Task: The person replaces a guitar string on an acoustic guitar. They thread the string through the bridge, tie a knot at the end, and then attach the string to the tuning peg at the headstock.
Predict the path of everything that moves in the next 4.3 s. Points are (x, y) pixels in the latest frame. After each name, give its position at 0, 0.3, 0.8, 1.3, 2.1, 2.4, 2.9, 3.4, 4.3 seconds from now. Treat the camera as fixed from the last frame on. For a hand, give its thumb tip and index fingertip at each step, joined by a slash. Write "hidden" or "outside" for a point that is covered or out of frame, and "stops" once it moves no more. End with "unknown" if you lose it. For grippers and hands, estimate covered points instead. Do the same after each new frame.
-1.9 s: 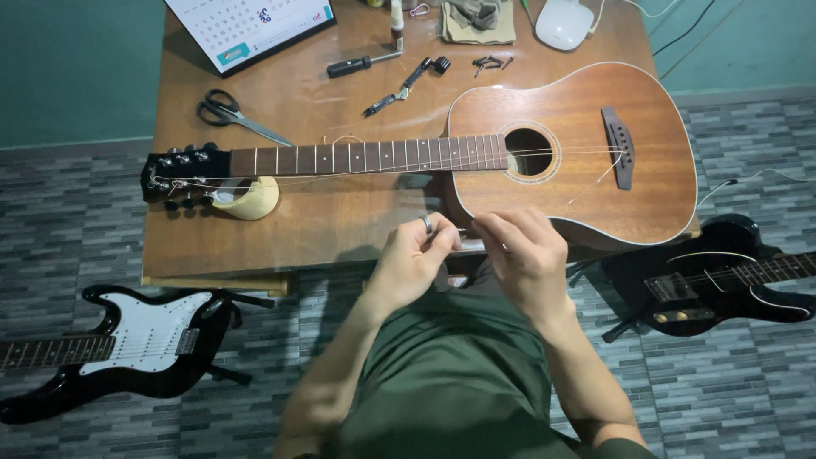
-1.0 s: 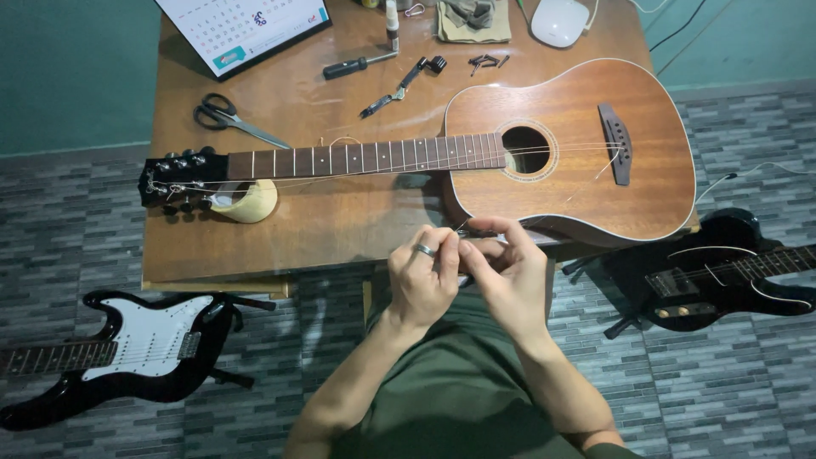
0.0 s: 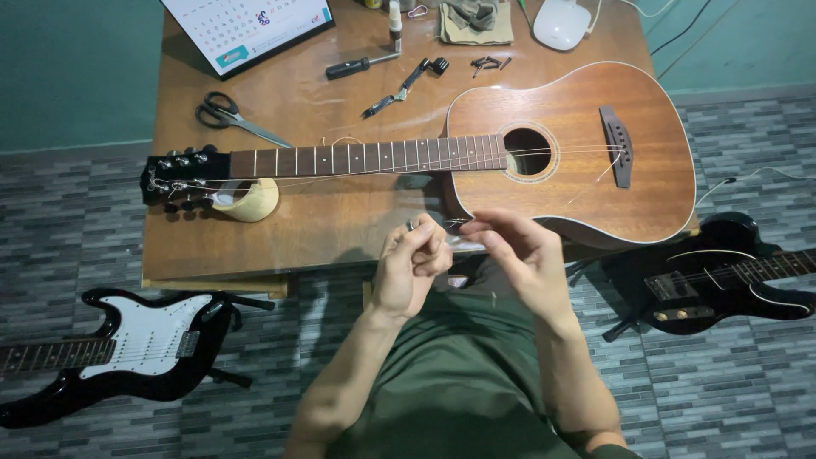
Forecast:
thin metal guitar string: (455, 224) (463, 225) (470, 233) (470, 234) (471, 235) (476, 238) (477, 244) (466, 245) (476, 236)
left hand: (432, 224)/(431, 247) (429, 221)/(457, 239) (463, 227)/(473, 248) (447, 218)/(458, 236) (454, 227)/(465, 244) (462, 235)/(473, 248) (461, 239)/(470, 253) (462, 238)/(470, 249) (466, 241)/(471, 240)
right hand: (478, 235)/(473, 216) (482, 229)/(473, 222) (482, 227)/(473, 242) (520, 206)/(491, 204) (478, 243)/(473, 237) (486, 241)/(486, 238) (493, 237)/(490, 225) (468, 257)/(466, 244) (491, 229)/(481, 230)

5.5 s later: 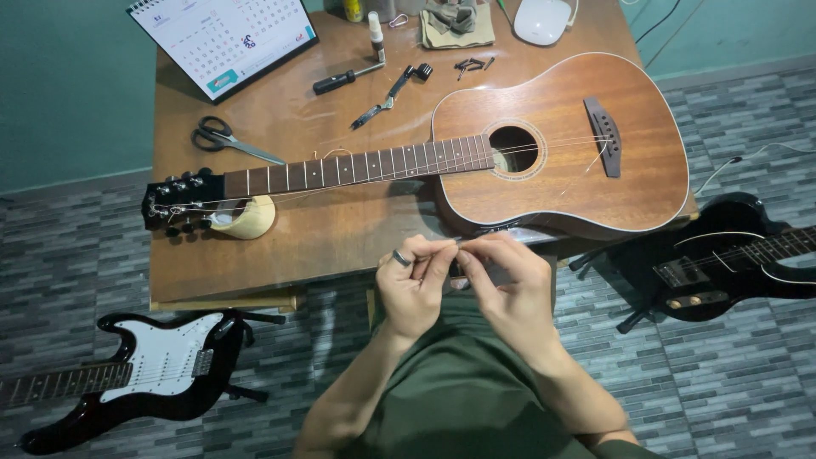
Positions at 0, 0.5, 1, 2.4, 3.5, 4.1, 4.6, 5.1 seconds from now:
thin metal guitar string: (458, 244) (459, 241) (462, 253) (463, 269) (453, 259) (466, 263) stops
left hand: (454, 248)/(452, 245) (444, 245)/(449, 247) (449, 256)/(453, 259) (457, 278)/(460, 268) (441, 263)/(439, 249) (458, 272)/(456, 255) (460, 275)/(463, 265) (453, 264)/(458, 259)
right hand: (462, 253)/(458, 249) (465, 242)/(463, 241) (474, 248)/(496, 236) (472, 272)/(476, 266) (469, 280)/(468, 259) (480, 262)/(476, 260) (479, 262)/(472, 258) (487, 254)/(477, 254)

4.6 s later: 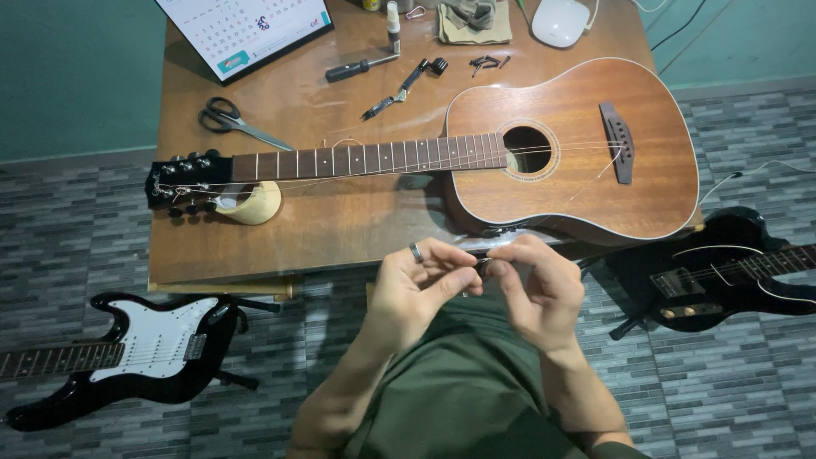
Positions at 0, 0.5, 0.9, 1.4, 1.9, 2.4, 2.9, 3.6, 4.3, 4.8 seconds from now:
thin metal guitar string: (482, 260) (478, 256) (471, 266) (474, 261) (474, 261) (469, 253) (472, 257) (470, 251) (470, 248) (477, 252)
left hand: (473, 272)/(475, 262) (465, 261)/(469, 256) (466, 270)/(469, 270) (463, 269)/(465, 270) (463, 269)/(464, 269) (456, 255)/(463, 255) (467, 265)/(468, 263) (466, 259)/(468, 258) (457, 247)/(460, 244) (466, 258)/(467, 252)
right hand: (493, 260)/(486, 256) (500, 253)/(489, 252) (477, 271)/(473, 263) (482, 260)/(482, 258) (486, 269)/(481, 243) (481, 258)/(476, 257) (486, 255)/(489, 250) (477, 244)/(472, 240) (483, 254)/(479, 257) (491, 250)/(485, 251)

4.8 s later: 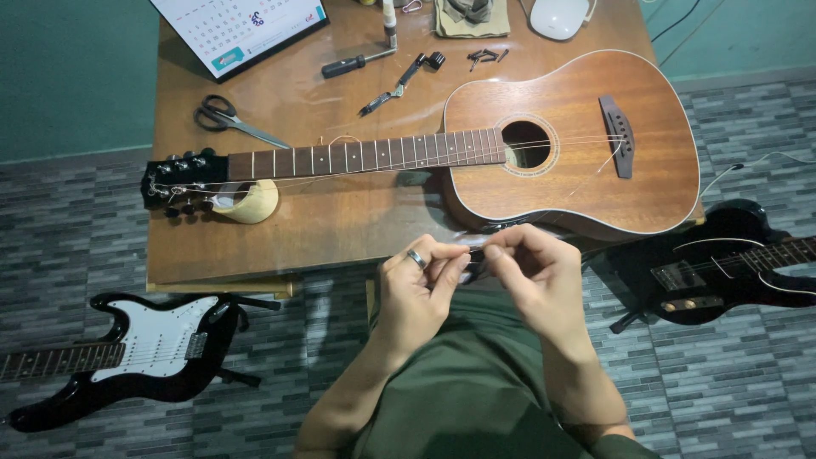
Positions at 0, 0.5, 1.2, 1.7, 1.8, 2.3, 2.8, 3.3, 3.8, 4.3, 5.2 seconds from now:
thin metal guitar string: (476, 250) (473, 247) (446, 209) (439, 217) (451, 221) (419, 254) (434, 249) (382, 229) (412, 138) (422, 153) (396, 151)
left hand: (464, 256)/(466, 250) (459, 255)/(460, 251) (407, 255)/(411, 257) (459, 385)/(466, 391) (483, 383)/(490, 389) (450, 333)/(418, 308) (329, 219)/(347, 254) (137, 235)/(162, 251) (226, 138)/(224, 134) (197, 173)/(201, 170) (198, 160)/(192, 162)
right hand: (490, 247)/(483, 248) (492, 242)/(486, 240) (482, 156)/(482, 153) (410, 81)/(411, 83) (388, 67)/(394, 57) (459, 239)/(435, 230) (501, 262)/(490, 257) (610, 213)/(611, 219) (622, 109)/(619, 111) (619, 115)/(623, 110) (626, 125)/(626, 120)

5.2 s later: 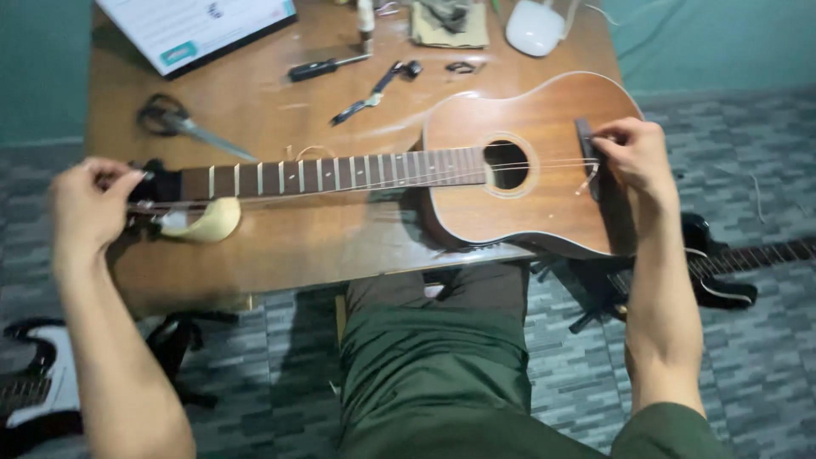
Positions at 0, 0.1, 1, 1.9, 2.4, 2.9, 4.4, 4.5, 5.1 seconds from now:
thin metal guitar string: (367, 163) (364, 164) (364, 164) (371, 167) (319, 314) (506, 325) (441, 308) (443, 300) (446, 303)
left hand: (135, 175)/(128, 177) (128, 179)/(123, 183) (130, 182)/(122, 187) (45, 177)/(38, 177) outside (376, 440)/(332, 440) (430, 288)/(434, 321) (432, 286)/(434, 317) (439, 300)/(434, 300)
right hand: (592, 138)/(593, 132) (592, 136)/(588, 133) (588, 133)/(586, 130) (627, 146)/(637, 138) (602, 321)/(591, 321) (621, 314)/(613, 293) (461, 333)/(446, 314) (453, 306)/(446, 301) (455, 304)/(448, 306)

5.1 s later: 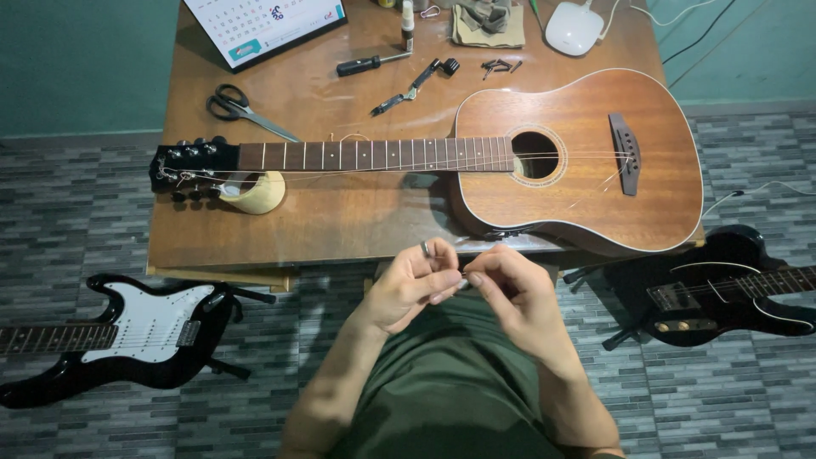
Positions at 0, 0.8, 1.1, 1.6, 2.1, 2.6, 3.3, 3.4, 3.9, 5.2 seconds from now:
thin metal guitar string: (463, 274) (461, 265) (468, 276) (447, 270) (451, 269) (452, 273) (451, 263) (450, 261) (456, 260) (463, 273)
left hand: (458, 272)/(453, 272) (408, 246)/(433, 247) (464, 300)/(450, 305) (437, 248)/(426, 254) (415, 269)/(441, 285) (407, 256)/(416, 281) (402, 254)/(434, 297) (413, 254)/(436, 296) (404, 251)/(405, 278) (395, 232)/(440, 244)
right hand: (471, 274)/(464, 275) (490, 272)/(485, 268) (488, 277)/(484, 272) (464, 281)/(454, 276) (470, 278)/(463, 275) (472, 290)/(466, 287) (469, 275)/(466, 264) (464, 274)/(455, 265) (480, 275)/(466, 268) (487, 265)/(476, 260)

